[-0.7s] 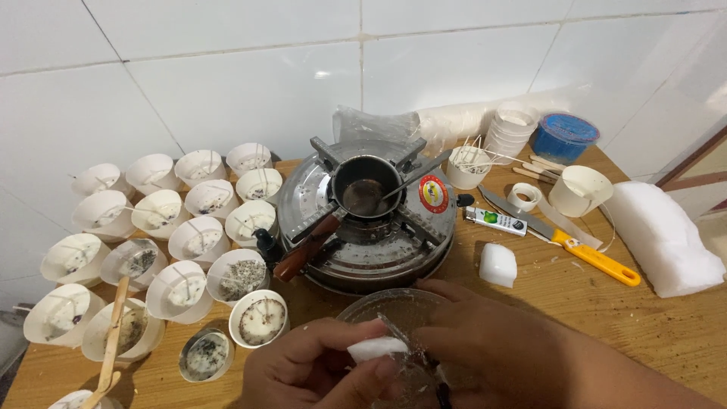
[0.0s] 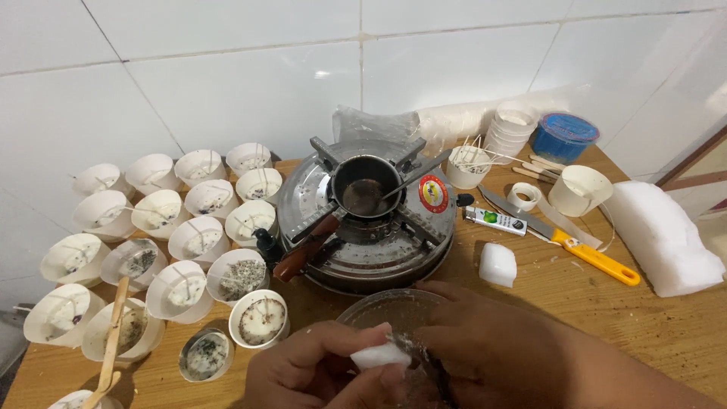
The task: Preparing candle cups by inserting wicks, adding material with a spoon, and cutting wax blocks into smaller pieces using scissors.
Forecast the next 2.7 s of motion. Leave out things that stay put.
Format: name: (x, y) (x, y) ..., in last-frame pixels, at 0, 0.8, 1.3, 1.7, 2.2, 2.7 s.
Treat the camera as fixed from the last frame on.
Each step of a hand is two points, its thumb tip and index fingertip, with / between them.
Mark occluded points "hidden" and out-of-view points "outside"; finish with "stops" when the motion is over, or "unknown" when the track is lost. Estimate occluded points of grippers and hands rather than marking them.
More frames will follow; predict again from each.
right hand: (443, 383)/(424, 370) (447, 386)/(429, 366) (436, 386)/(393, 355) (445, 382)/(408, 362) (433, 377)/(400, 360) (438, 383)/(401, 361)

